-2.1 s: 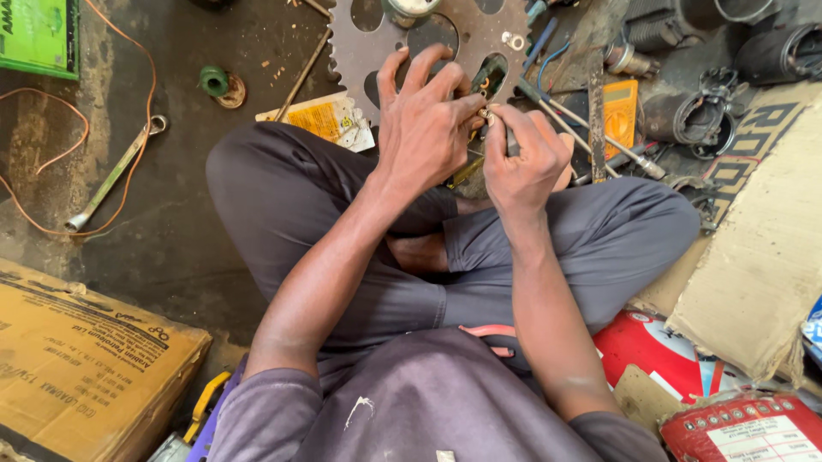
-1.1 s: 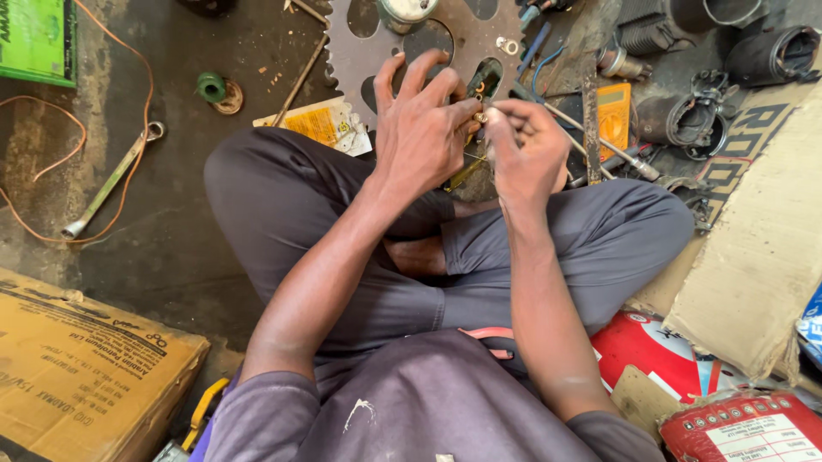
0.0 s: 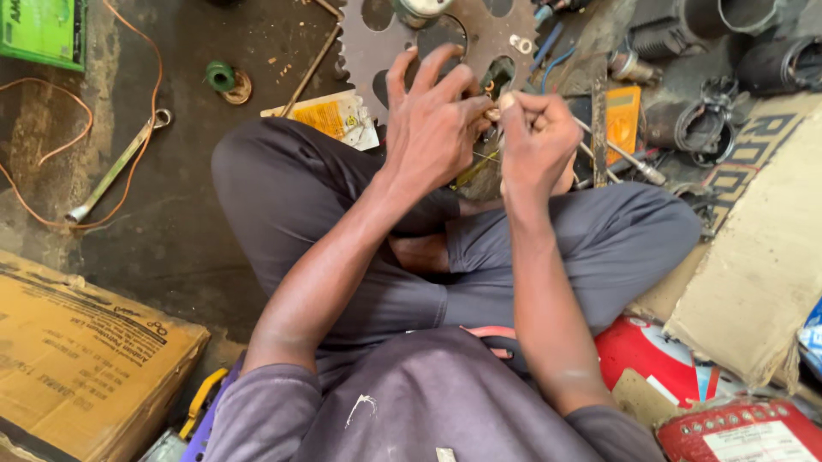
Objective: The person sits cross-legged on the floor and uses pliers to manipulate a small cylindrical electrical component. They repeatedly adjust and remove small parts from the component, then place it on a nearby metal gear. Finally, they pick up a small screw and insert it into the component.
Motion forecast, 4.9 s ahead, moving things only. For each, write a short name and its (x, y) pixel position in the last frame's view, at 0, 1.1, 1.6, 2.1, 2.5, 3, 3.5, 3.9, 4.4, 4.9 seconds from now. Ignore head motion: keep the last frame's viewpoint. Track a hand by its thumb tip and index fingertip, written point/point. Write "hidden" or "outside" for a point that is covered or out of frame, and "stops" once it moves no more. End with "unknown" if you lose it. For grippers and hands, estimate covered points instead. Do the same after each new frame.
flat grey-brown abrasive strip: (503, 128) (494, 150) (492, 138) (493, 140) (517, 136) (537, 148) (511, 153) (501, 129) (501, 142) (505, 162)
right hand: (504, 111)/(508, 112) (500, 122)/(505, 124) (500, 113)/(507, 120) (508, 114)/(517, 119) (531, 119)/(535, 107) (565, 121)/(529, 110) (517, 127)/(518, 120) (502, 126)/(510, 109) (507, 133)/(504, 112) (503, 124)/(502, 112)

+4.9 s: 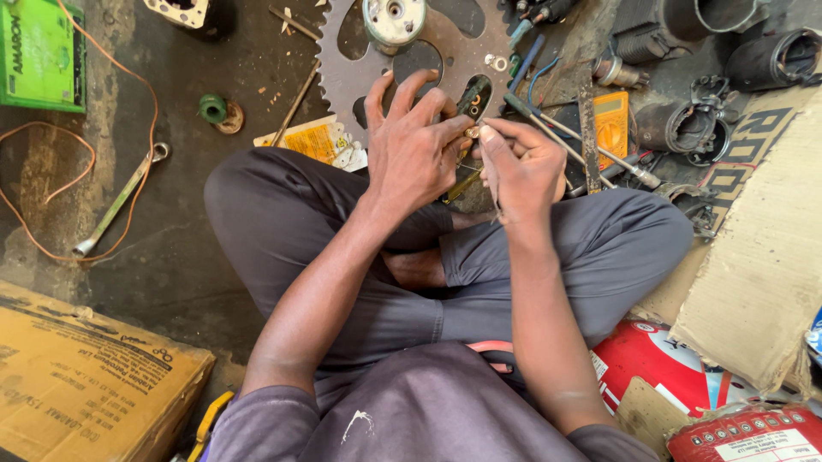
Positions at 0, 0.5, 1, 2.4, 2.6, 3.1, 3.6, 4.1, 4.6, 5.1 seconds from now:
flat grey-brown abrasive strip: (491, 172) (477, 177) (504, 163) (480, 161) (478, 161) (481, 165) (482, 168) (488, 170) (508, 155) (517, 149)
right hand: (486, 135)/(485, 123) (487, 123)/(486, 120) (516, 123)/(512, 111) (487, 123)/(491, 117) (487, 126)/(492, 119) (490, 122)/(494, 118) (491, 134)/(498, 125) (497, 160)/(500, 132) (529, 135)/(510, 120) (530, 162)/(533, 151)

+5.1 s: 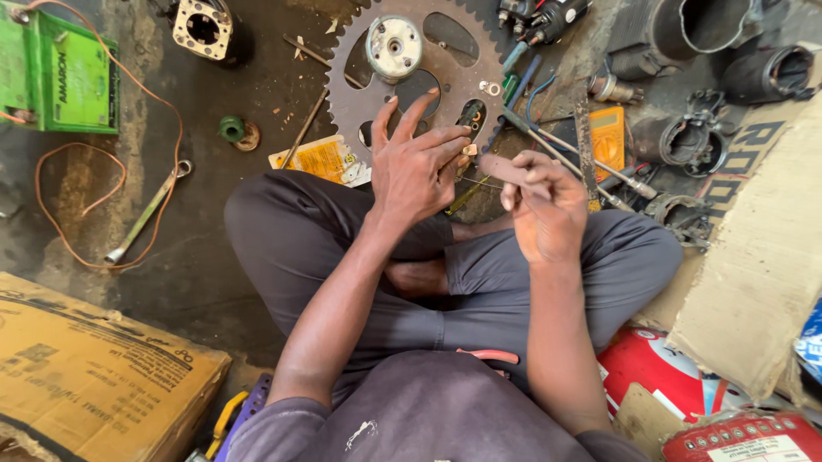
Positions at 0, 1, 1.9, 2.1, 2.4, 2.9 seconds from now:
flat grey-brown abrasive strip: (512, 175) (485, 163) (488, 176) (488, 178) (477, 168) (474, 171)
right hand: (525, 187)/(527, 177) (479, 165)/(486, 155) (490, 158)/(496, 150) (487, 158)/(492, 154) (480, 151)/(484, 156) (475, 156)/(479, 163)

